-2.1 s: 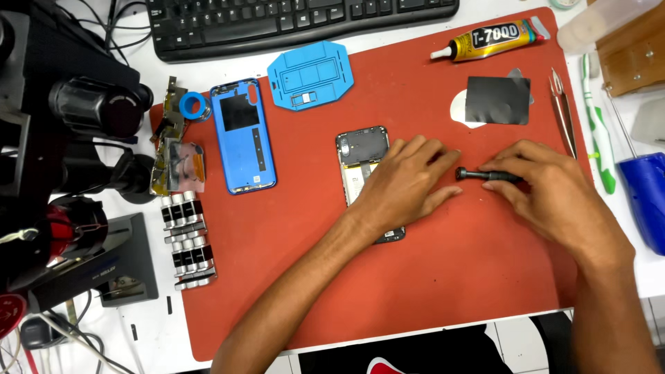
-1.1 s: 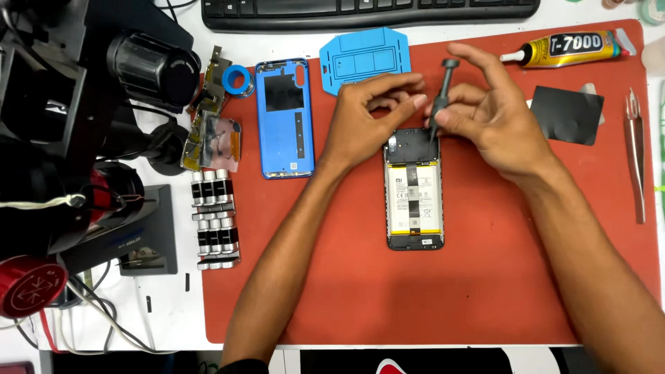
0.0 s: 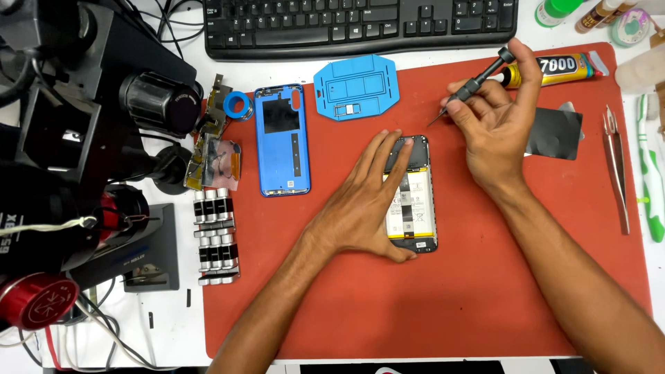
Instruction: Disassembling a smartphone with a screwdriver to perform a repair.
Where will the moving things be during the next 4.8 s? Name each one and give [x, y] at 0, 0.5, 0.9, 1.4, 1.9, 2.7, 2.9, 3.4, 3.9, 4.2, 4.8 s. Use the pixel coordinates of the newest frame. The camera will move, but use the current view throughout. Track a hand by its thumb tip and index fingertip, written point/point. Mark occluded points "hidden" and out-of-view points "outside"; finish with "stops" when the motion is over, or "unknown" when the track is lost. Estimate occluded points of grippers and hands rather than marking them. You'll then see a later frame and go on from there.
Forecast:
black precision screwdriver: [473, 85] [464, 94] [454, 99] [448, 104] [443, 115] [445, 114] [451, 113] [449, 109] [449, 109] [447, 111] [443, 115]
left hand: [413, 259]/[411, 144] [427, 207]/[396, 112] [424, 177]/[409, 131] [424, 180]/[408, 133] [420, 179]/[407, 135] [390, 141]/[386, 135] [375, 135]/[366, 143] [370, 138]/[363, 140] [370, 139]/[364, 140] [370, 139]/[364, 140] [369, 141]/[368, 135]
right hand: [451, 100]/[511, 47] [447, 106]/[489, 61] [441, 110]/[477, 63] [439, 117]/[463, 76] [426, 130]/[456, 96] [446, 122]/[463, 100] [432, 127]/[474, 97] [444, 122]/[467, 89] [441, 121]/[469, 90] [438, 125]/[467, 91] [434, 128]/[454, 95]

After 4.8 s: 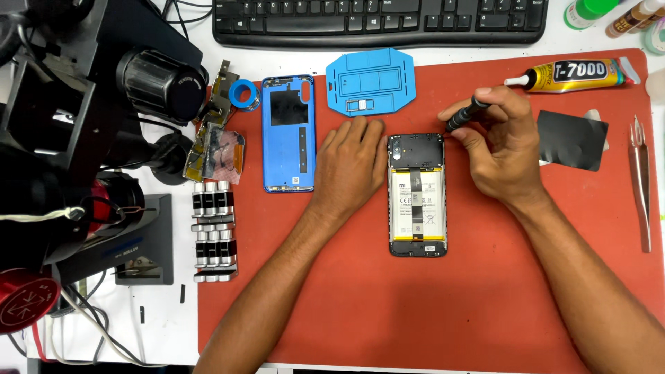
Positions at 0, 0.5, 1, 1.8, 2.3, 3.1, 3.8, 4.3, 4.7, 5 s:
right hand: [452, 128]/[479, 94] [440, 136]/[477, 106] [459, 123]/[479, 96] [469, 119]/[487, 99] [449, 124]/[485, 97] [452, 123]/[483, 95] [449, 124]/[484, 92] [460, 126]/[483, 89] [450, 122]/[489, 83] [456, 117]/[485, 78]

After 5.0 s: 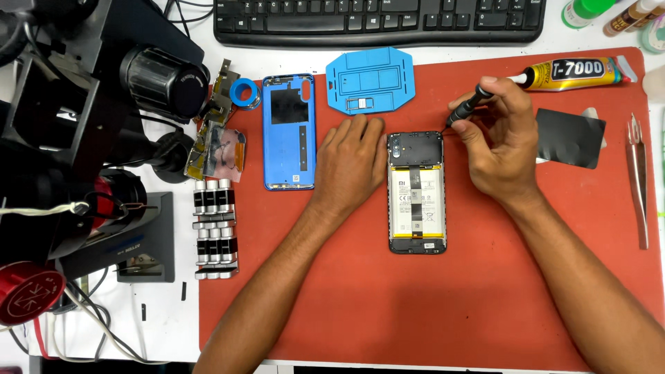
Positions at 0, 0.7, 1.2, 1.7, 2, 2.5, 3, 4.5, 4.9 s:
right hand: [454, 116]/[483, 77] [460, 119]/[480, 81] [441, 129]/[487, 88] [457, 122]/[473, 92] [446, 125]/[484, 89] [459, 119]/[481, 84] [450, 122]/[483, 88] [458, 118]/[483, 85] [470, 115]/[505, 78]

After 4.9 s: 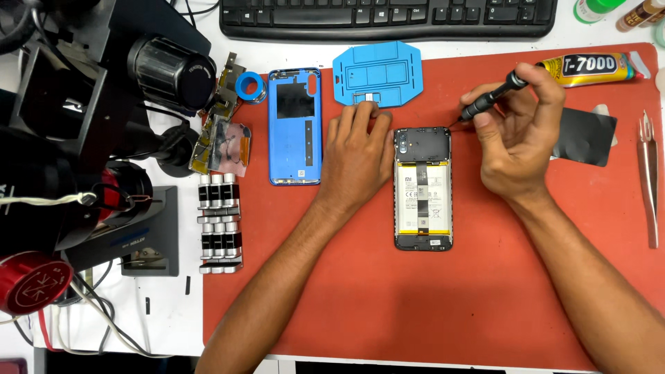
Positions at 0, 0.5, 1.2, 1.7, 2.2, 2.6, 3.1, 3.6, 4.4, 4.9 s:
black precision screwdriver: [486, 101] [487, 92] [438, 34] [431, 31] [469, 78] [478, 91] [471, 95] [462, 101] [459, 110] [461, 109]
right hand: [480, 110]/[516, 73] [473, 103]/[531, 60] [429, 39]/outside [421, 37]/outside [456, 88]/[507, 39] [464, 100]/[508, 52] [453, 105]/[495, 58] [439, 116]/[477, 74] [435, 124]/[477, 92] [437, 122]/[475, 93]

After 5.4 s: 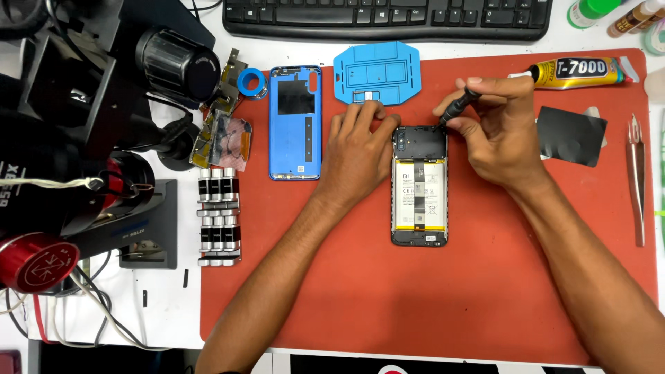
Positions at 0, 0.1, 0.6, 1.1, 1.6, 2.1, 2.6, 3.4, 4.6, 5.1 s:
right hand: [446, 115]/[471, 83] [446, 114]/[466, 83] [421, 130]/[464, 104] [437, 120]/[465, 95] [444, 115]/[471, 88] [438, 121]/[478, 89] [437, 120]/[478, 87] [432, 129]/[475, 91] [432, 124]/[465, 86] [441, 116]/[468, 80]

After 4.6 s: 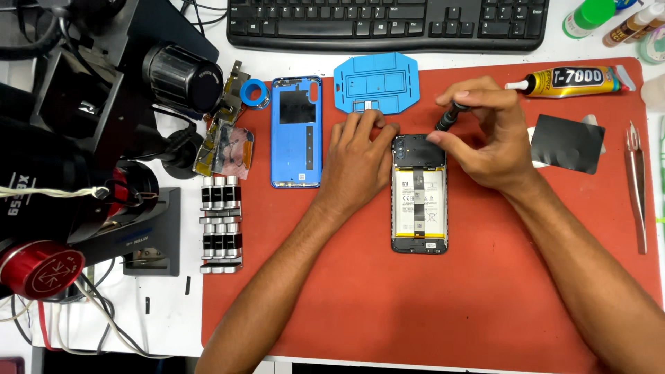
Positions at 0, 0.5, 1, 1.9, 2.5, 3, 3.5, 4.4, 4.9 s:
right hand: [431, 133]/[462, 97] [440, 126]/[465, 91] [440, 132]/[451, 102] [443, 127]/[458, 96] [437, 129]/[465, 96] [440, 127]/[464, 93] [430, 134]/[462, 96] [435, 130]/[458, 97] [430, 134]/[462, 96]

